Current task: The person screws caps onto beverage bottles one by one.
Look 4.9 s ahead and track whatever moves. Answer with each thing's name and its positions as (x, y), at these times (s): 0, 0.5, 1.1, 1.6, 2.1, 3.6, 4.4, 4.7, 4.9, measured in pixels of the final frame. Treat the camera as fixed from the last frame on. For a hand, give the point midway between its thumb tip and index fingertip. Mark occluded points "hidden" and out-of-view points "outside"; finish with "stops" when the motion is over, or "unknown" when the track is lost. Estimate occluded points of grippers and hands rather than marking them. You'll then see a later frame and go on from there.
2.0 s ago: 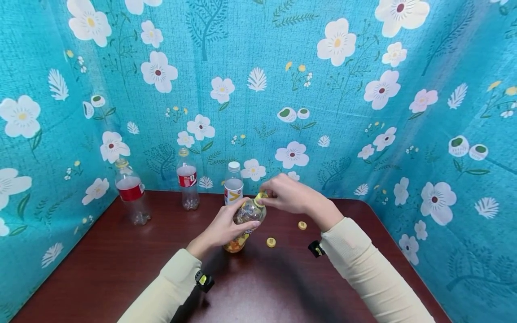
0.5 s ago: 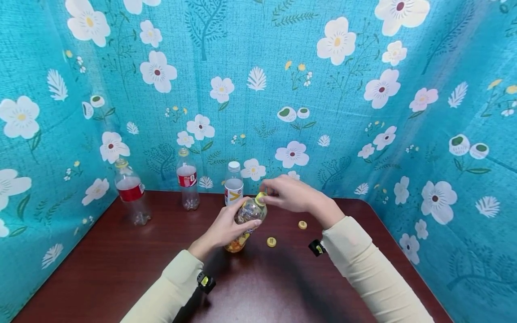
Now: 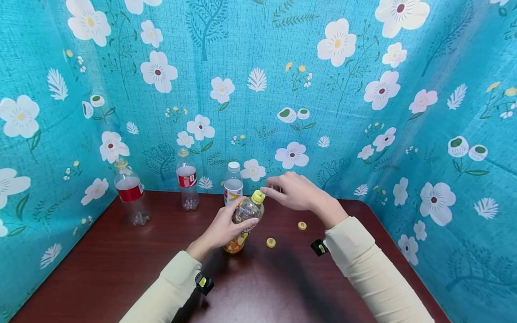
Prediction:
right hand: (269, 196) (264, 202) (263, 201) (263, 198) (265, 206) (259, 201) (258, 200) stops

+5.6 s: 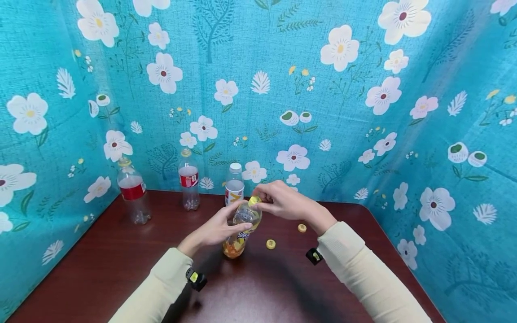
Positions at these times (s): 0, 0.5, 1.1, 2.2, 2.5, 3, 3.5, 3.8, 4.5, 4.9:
juice bottle with yellow-orange label: (242, 231) (242, 233) (243, 234) (244, 229) (244, 228) (243, 229) (243, 229) (244, 227) (232, 221) (219, 206)
bright yellow bottle cap: (254, 202) (257, 204) (260, 207) (257, 198) (258, 198) (255, 200) (257, 199) (257, 199) (239, 190) (220, 176)
left hand: (255, 213) (257, 216) (259, 218) (259, 212) (259, 213) (255, 213) (259, 211) (259, 213) (242, 202) (226, 188)
right hand: (255, 205) (258, 208) (264, 209) (259, 202) (259, 203) (260, 206) (261, 205) (257, 204) (265, 203) (285, 212)

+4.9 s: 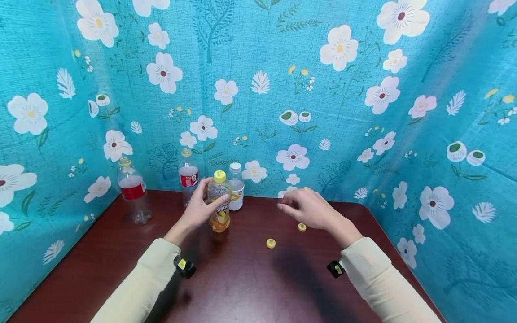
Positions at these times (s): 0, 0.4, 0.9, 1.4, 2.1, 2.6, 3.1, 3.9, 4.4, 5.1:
juice bottle with yellow-orange label: (220, 205) (218, 197) (219, 193) stops
bright yellow bottle cap: (220, 176) (217, 169) (218, 167) (216, 167) stops
small clear cola bottle with red label: (189, 180) (189, 180) (189, 180) (189, 180) (189, 180) (189, 180) (189, 180) (191, 179) (185, 183) (186, 193)
left hand: (226, 188) (222, 179) (221, 176) (219, 177) (209, 175) (189, 173) (190, 165) (192, 160) (189, 162) (193, 174)
right hand: (285, 211) (298, 221) (303, 227) (305, 228) (307, 223) (303, 226) (304, 229) (304, 228) (306, 229) (304, 223)

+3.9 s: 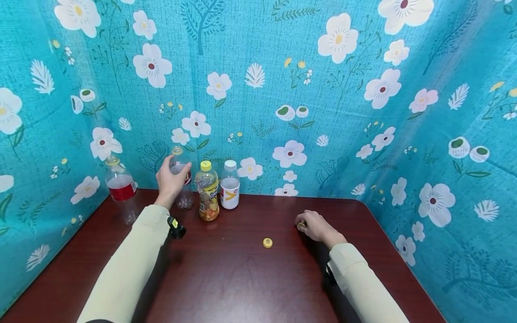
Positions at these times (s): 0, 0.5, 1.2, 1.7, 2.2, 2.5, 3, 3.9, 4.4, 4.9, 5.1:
small clear cola bottle with red label: (183, 179) (176, 183) (177, 193) (179, 200) (183, 203) (185, 203) (201, 208) (219, 214) (229, 216) (236, 218) (237, 219)
golden yellow bottle cap: (301, 225) (301, 225) (300, 218) (296, 216) (290, 214) (290, 211) (286, 209) (283, 200) (266, 192) (257, 186) (255, 187)
left hand: (184, 158) (181, 160) (185, 173) (188, 178) (192, 181) (195, 182) (214, 187) (233, 195) (244, 198) (251, 202) (253, 203)
right hand: (302, 227) (303, 227) (301, 221) (298, 218) (291, 216) (290, 214) (284, 211) (281, 202) (266, 193) (257, 188) (256, 189)

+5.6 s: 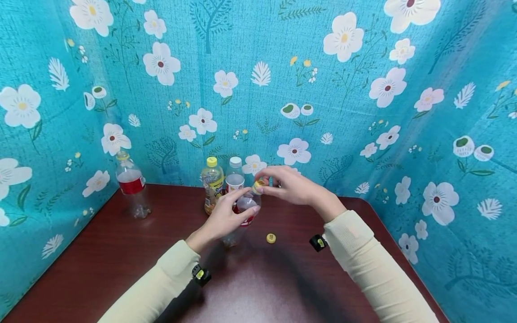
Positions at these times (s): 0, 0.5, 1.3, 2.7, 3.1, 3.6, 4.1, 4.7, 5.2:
right hand: (259, 187) (263, 188) (262, 188) (269, 180) (259, 182) (265, 187) (261, 183) (269, 188) (259, 189)

